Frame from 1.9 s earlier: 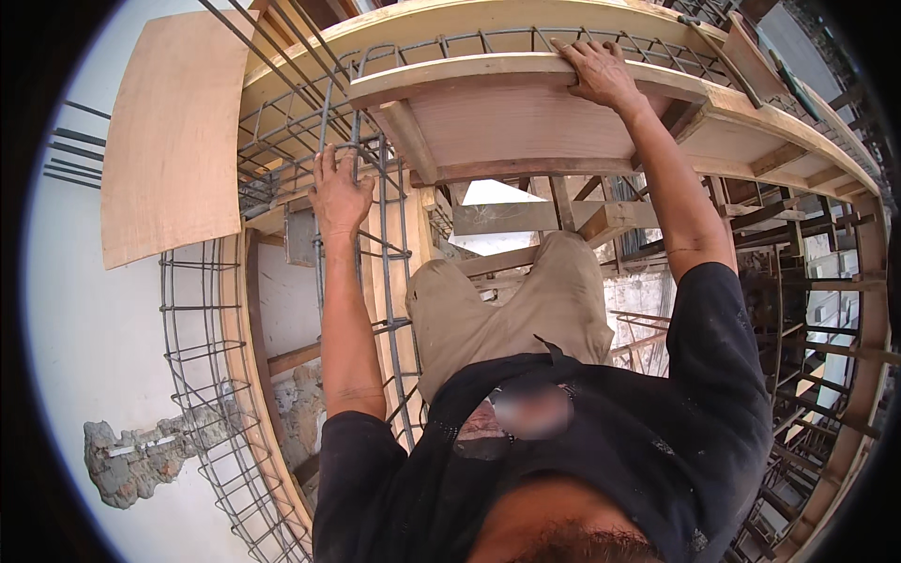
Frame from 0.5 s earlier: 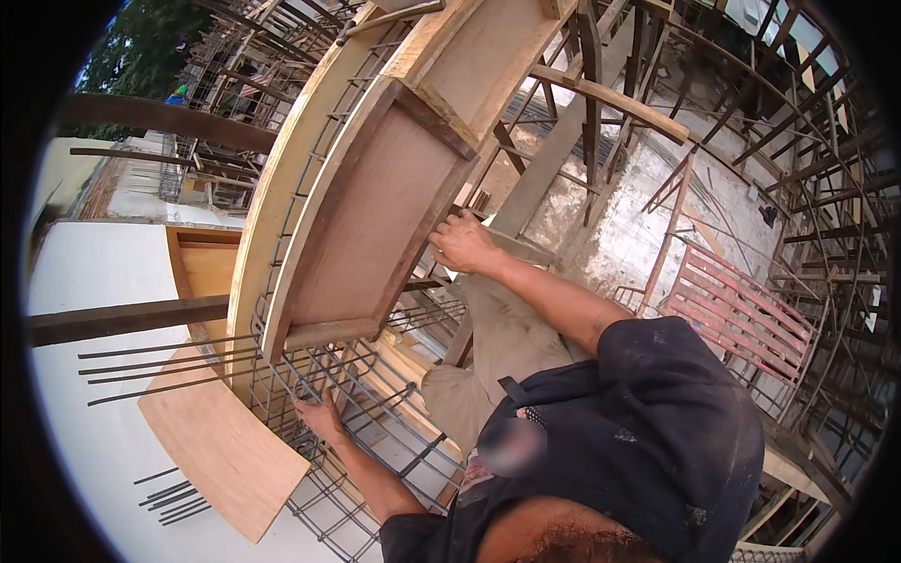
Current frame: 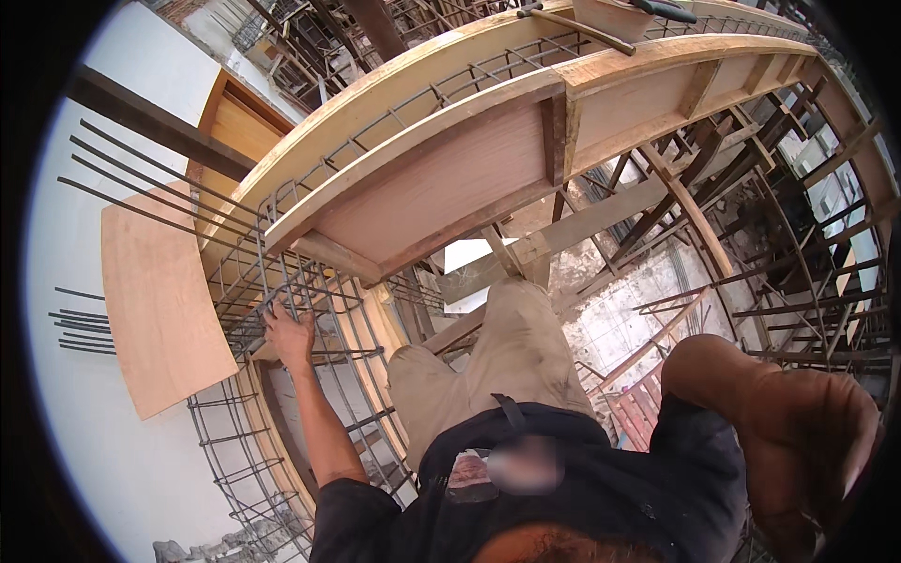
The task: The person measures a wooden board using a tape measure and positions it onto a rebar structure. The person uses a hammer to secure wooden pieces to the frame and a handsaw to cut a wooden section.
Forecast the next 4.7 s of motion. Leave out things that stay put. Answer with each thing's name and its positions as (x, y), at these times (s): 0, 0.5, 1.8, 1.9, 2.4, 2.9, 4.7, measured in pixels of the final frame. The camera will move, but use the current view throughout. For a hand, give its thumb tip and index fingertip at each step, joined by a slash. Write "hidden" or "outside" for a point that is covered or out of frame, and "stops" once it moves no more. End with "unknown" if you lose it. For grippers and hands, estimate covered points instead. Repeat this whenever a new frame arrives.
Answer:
handsaw with black grip: (650, 7) (650, 7) (650, 7) (650, 7) (650, 7) outside (510, 67)
left hand: (309, 312)/(276, 299) (312, 310)/(284, 302) (309, 320)/(290, 319) (307, 324)/(288, 322) (306, 331)/(288, 328) (307, 333)/(287, 328) (586, 57)/(574, 25)

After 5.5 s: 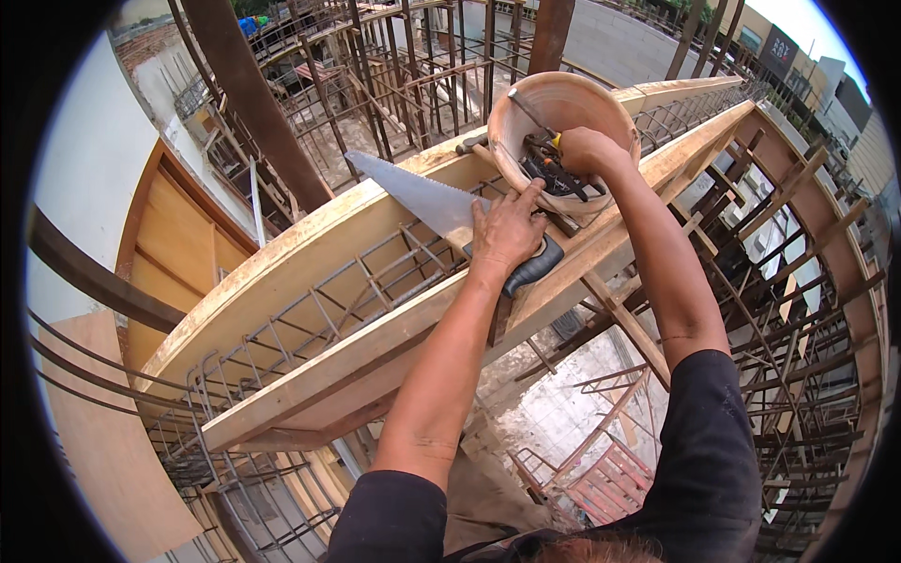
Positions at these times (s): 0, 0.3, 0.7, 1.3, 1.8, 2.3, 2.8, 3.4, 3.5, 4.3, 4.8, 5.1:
wood-framed plywood formwork panel: (359, 369) (359, 369) (359, 369) (359, 369) (359, 369) (359, 369) (374, 378) (363, 382) (359, 382) (373, 358) (370, 353) (380, 353)
handsaw with black grip: (448, 211) (447, 210) (449, 213) (445, 212) (444, 211) (419, 214) (466, 233) stops
chisel with yellow and black handle: (546, 129) (562, 123) (559, 124) (559, 124) (551, 121) (519, 130) hidden hidden hidden hidden hidden hidden
small metal nail: hidden hidden hidden hidden hidden (629, 398) (470, 493) (461, 494) (459, 493) (436, 385) (439, 375) (445, 373)
left hand: (540, 220)/(535, 179) (538, 219)/(538, 184) (538, 220)/(538, 188) (531, 217)/(535, 188) (524, 218)/(536, 172) (504, 210)/(494, 174) (269, 427)/(219, 388) (261, 424)/(230, 389) (262, 425)/(231, 389) (256, 433)/(227, 402) (243, 449)/(210, 421) (242, 453)/(208, 419)
right hand: (566, 159)/(566, 163) (585, 162)/(585, 163) (573, 180)/(575, 183) (547, 176)/(557, 178) (557, 158)/(552, 150) (634, 406)/(617, 377) (470, 502)/(469, 504) (460, 499)/(457, 496) (460, 498)/(457, 496) (425, 376)/(422, 386) (424, 366)/(430, 372) (428, 366)/(429, 368)

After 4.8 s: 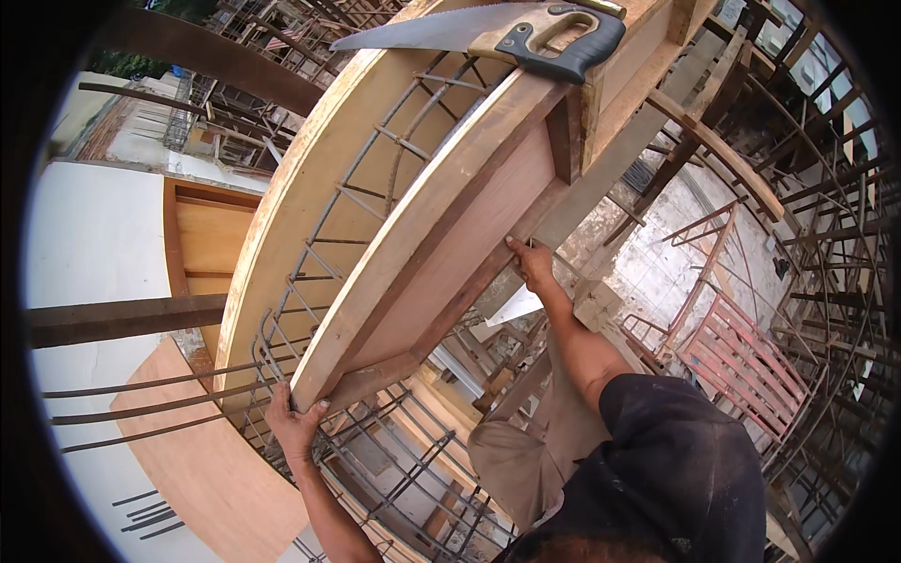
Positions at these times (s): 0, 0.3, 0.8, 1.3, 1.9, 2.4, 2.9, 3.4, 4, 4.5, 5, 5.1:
wood-framed plywood formwork panel: (443, 239) (453, 237) (458, 252) (467, 229) (444, 253) (441, 256) (436, 246) (446, 240) (461, 211) (338, 0) (296, 336) (316, 346)
small metal nail: (529, 243) (535, 238) (541, 234) (537, 239) (471, 345) (460, 348) hidden hidden hidden hidden hidden hidden
left hand: (328, 400)/(289, 383) (329, 404)/(286, 382) (328, 392)/(290, 372) (343, 374)/(298, 353) (332, 371)/(305, 355) (334, 369)/(306, 355) (342, 364)/(302, 337) (367, 381)/(375, 339) (410, 367)/(417, 355) (211, 386)/(215, 335) unknown
right hand: (510, 237)/(518, 243) (514, 236)/(516, 238) (519, 230)/(528, 236) (530, 213)/(534, 223) (473, 350)/(468, 348) (447, 350)/(442, 331) (420, 252)/(365, 228) (437, 264)/(387, 255) (521, 246)/(438, 188) unknown

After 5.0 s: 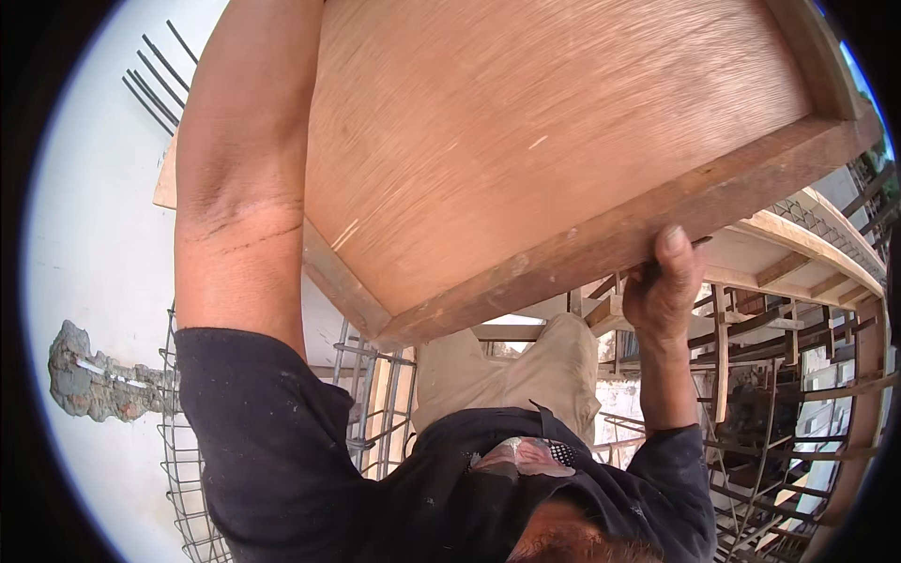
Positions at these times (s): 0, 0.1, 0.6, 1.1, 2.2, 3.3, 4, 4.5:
wood-framed plywood formwork panel: (542, 134) (516, 148) (477, 197) (458, 216) (459, 227) (475, 232) (492, 217) (494, 224)
handsaw with black grip: (693, 149) (693, 149) (693, 149) (693, 149) (703, 154) (644, 247) (657, 238) (648, 215)
left hand: outside outside (482, 131)/(467, 109) (506, 121)/(484, 111) (555, 123)/(538, 121) (587, 150)/(565, 134) (599, 136)/(581, 129) (594, 131)/(582, 131)
right hand: (681, 225)/(667, 183) (548, 267)/(552, 228) (441, 305)/(442, 298) (732, 235)/(731, 213) (705, 211)/(721, 192) (641, 331)/(667, 310) (658, 301)/(679, 280) (650, 292)/(674, 264)

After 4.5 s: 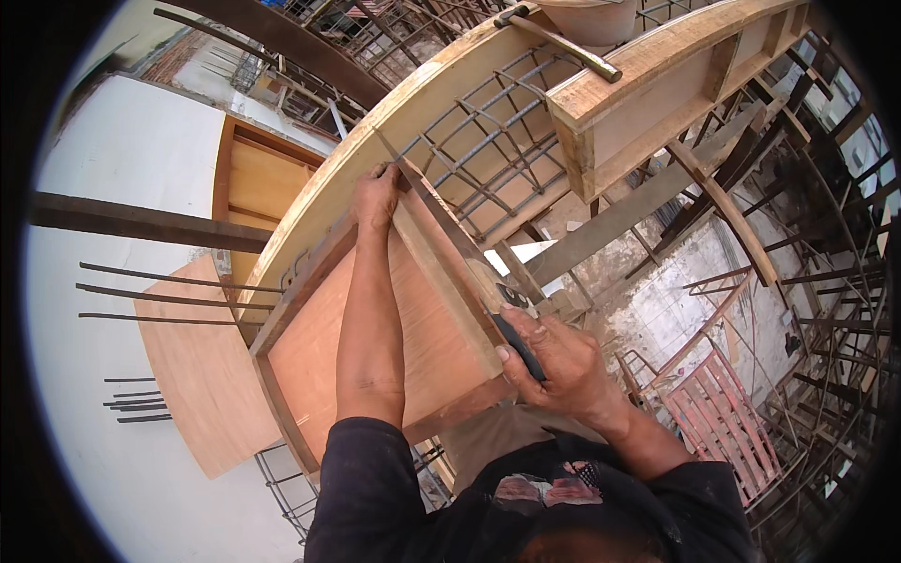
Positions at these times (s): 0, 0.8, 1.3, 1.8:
handsaw with black grip: (462, 251) (434, 225) (442, 238) (448, 242)
right hand: (512, 350)/(513, 303) (483, 317)/(478, 274) (494, 330)/(485, 287) (484, 312)/(480, 274)

